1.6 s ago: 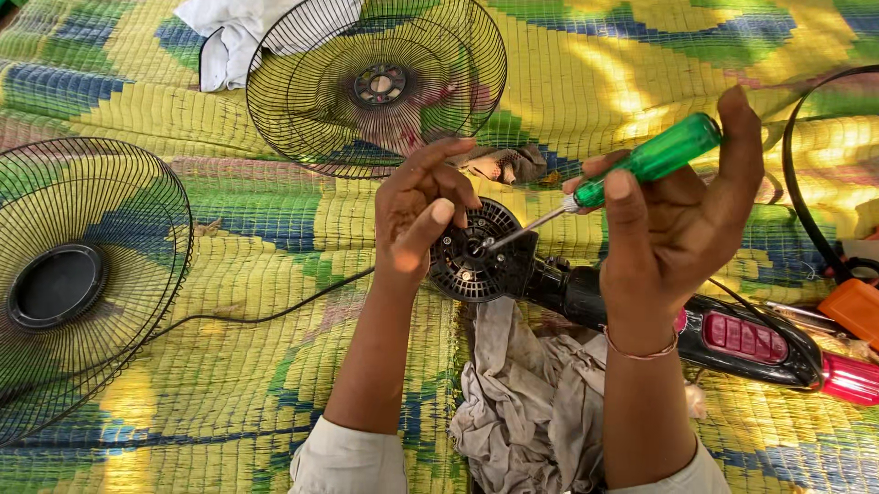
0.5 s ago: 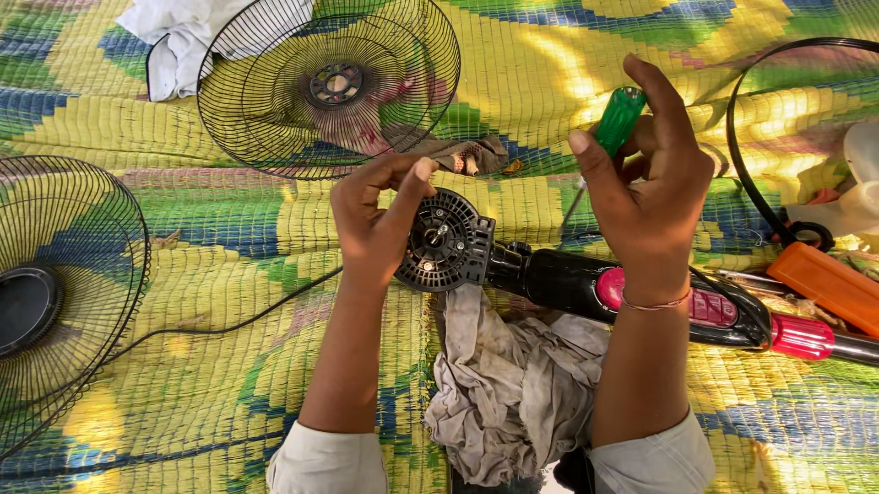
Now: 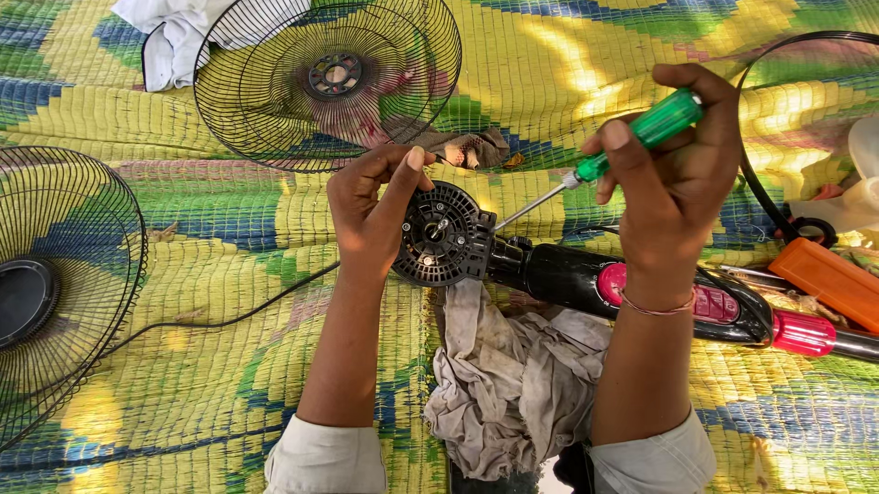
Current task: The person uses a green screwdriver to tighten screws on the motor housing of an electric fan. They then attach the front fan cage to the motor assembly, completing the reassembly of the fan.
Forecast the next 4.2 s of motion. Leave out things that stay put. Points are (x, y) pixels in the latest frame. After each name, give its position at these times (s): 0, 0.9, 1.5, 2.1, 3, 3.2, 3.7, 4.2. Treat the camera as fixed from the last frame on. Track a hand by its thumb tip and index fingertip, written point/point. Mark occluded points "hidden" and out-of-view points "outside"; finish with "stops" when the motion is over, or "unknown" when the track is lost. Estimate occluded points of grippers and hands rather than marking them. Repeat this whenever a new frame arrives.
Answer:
green-handled screwdriver: (615, 155) (597, 168) (550, 178) (552, 180) (525, 157) (575, 136) (594, 187) (573, 218)
black and red fan motor and stand: (570, 277) (567, 277) (551, 278) (543, 277) (524, 260) (552, 259) (564, 264) (565, 274)
left hand: (413, 159)/(425, 161) (414, 158)/(426, 160) (412, 157)/(426, 161) (410, 155)/(425, 159) (423, 161)/(434, 162) (424, 165)/(438, 159) (412, 190)/(414, 136) (383, 186)/(422, 173)
right hand: (618, 125)/(659, 90) (577, 168)/(625, 115) (517, 184)/(563, 135) (518, 188)/(570, 131) (501, 167)/(521, 131) (590, 108)/(605, 94) (576, 201)/(587, 180) (600, 208)/(605, 202)

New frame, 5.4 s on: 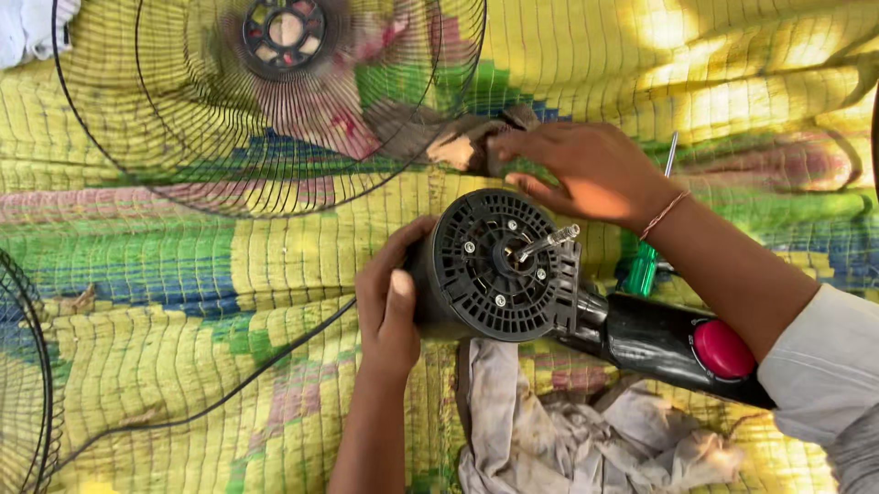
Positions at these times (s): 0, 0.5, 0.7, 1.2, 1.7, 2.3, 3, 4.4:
black and red fan motor and stand: (652, 340) (621, 363) (627, 364) (585, 334) (641, 367) (626, 343) stops
wire fan cage with open hub: (283, 33) (293, 54) (334, 43) (677, 112) (587, 332) (569, 413) (579, 412) (507, 351)
left hand: (412, 276)/(432, 226) (417, 277)/(445, 236) (415, 277)/(444, 241) (377, 279)/(396, 230) (467, 330)/(422, 269) (454, 306)/(434, 251) (420, 287)/(432, 250) (429, 295)/(415, 232)
right hand: (511, 184)/(498, 147) (429, 95)/(474, 54) (498, 69)/(510, 54) (855, 325)/(861, 210) (774, 412)/(758, 327) (856, 439)/(826, 331) (786, 456)/(785, 358) (712, 362)/(715, 299)

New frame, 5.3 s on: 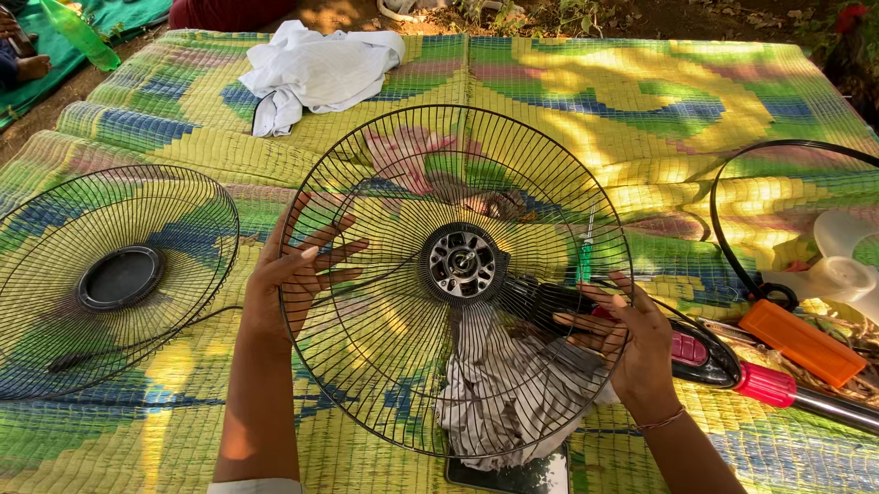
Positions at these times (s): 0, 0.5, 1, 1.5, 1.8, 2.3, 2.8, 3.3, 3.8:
left hand: (312, 248)/(307, 192) (302, 243)/(301, 216) (300, 249)/(308, 201) (320, 246)/(294, 205) (469, 330)/(453, 263) (480, 330)/(456, 269) (479, 326)/(460, 265) (474, 322)/(463, 249) (476, 318)/(463, 251)
right hand: (621, 298)/(609, 275) (617, 300)/(609, 271) (608, 300)/(596, 285) (612, 296)/(603, 280) (616, 295)/(605, 275) (616, 292)/(623, 262) (651, 288)/(648, 274) (631, 305)/(632, 296) (631, 306)/(628, 297)

